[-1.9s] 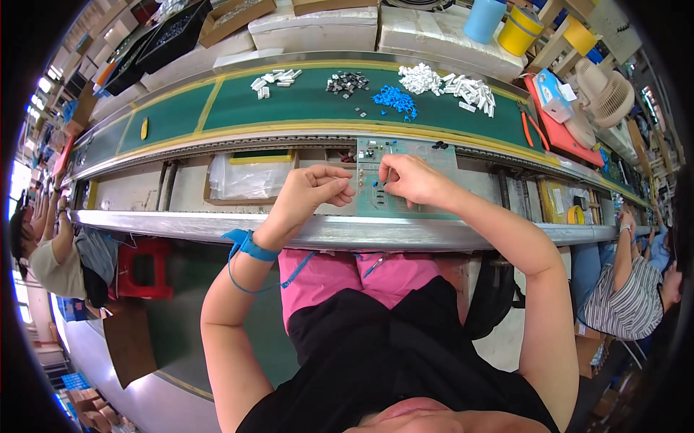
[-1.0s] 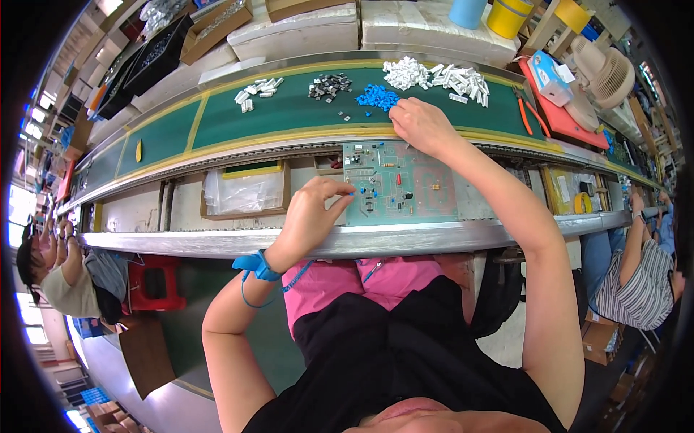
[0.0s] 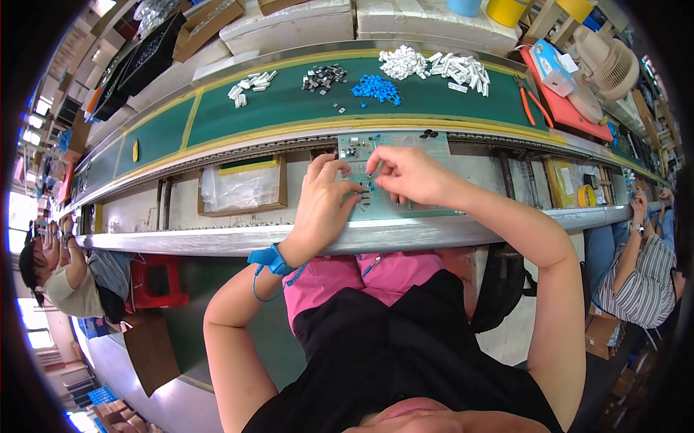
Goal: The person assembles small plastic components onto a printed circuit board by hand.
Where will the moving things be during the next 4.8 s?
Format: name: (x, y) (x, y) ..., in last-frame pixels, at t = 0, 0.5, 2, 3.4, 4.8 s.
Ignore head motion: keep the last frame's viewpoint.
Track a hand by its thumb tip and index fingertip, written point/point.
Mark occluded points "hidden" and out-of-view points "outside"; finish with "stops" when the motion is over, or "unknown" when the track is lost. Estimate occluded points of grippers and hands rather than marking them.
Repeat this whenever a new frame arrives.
small blue component: (370, 176) (367, 193) stops
small black and silver switch: hidden hidden (327, 137) (361, 139) (377, 136)
small black and silver switch: hidden hidden (352, 84) (376, 129) hidden
left hand: (354, 200)/(358, 189) (343, 174)/(349, 158) (327, 139)/(326, 132) (351, 146)/(352, 138) (253, 92)/(247, 90)
right hand: (379, 179)/(373, 171) (385, 196)/(377, 188) (359, 90)/(358, 91) (380, 131)/(377, 125) (458, 92)/(458, 90)

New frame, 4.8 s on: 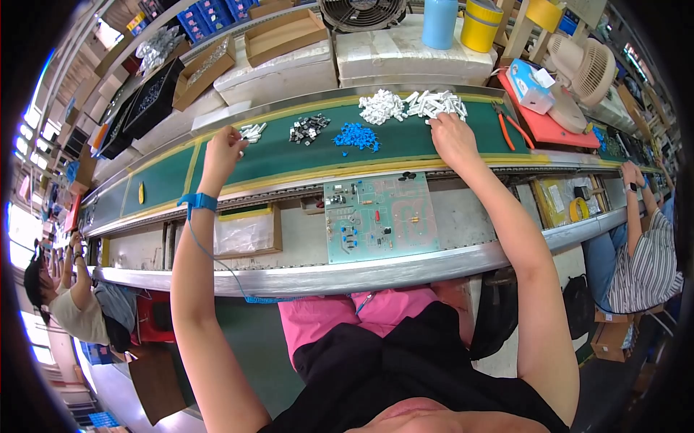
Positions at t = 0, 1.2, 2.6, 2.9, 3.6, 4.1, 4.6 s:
white plastic connector: (243, 139) (416, 245) (416, 246) (434, 243) (442, 242) stops
long white plastic connector: (430, 121) (436, 128) (420, 184) (442, 180) stops
long white plastic connector: hidden hidden hidden (456, 124) (447, 136) (437, 193) (438, 192)
short white plastic connector: hidden hidden hidden hidden hidden (379, 115) (397, 146)
left hand: (246, 145)/(240, 143) (411, 250)/(408, 248) (403, 257)/(412, 248) (420, 253)/(431, 242) (381, 124)/(377, 117) (381, 120)/(375, 115) (397, 146)/(394, 142)
right hand: (435, 130)/(435, 128) (432, 130)/(435, 126) (422, 185)/(426, 183) (460, 134)/(453, 127) (456, 139)/(455, 138) (446, 192)/(447, 192) (448, 193)/(447, 190)

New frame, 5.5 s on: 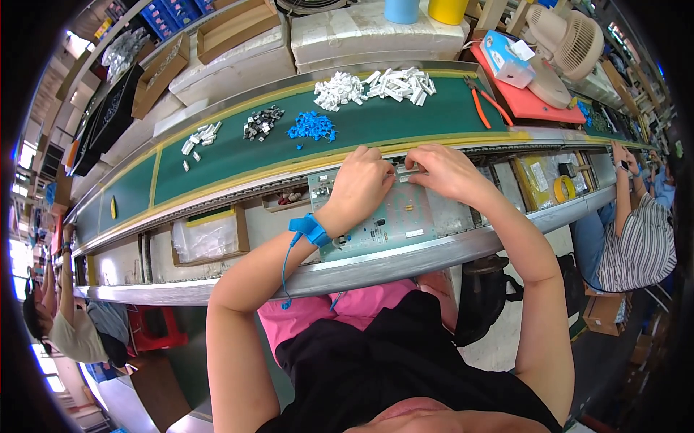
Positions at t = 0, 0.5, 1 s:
left hand: (391, 179)/(389, 174) (390, 177)/(387, 175) (336, 115)/(329, 114)
right hand: (416, 178)/(416, 169) (370, 111)/(374, 113) (361, 118)/(365, 115)

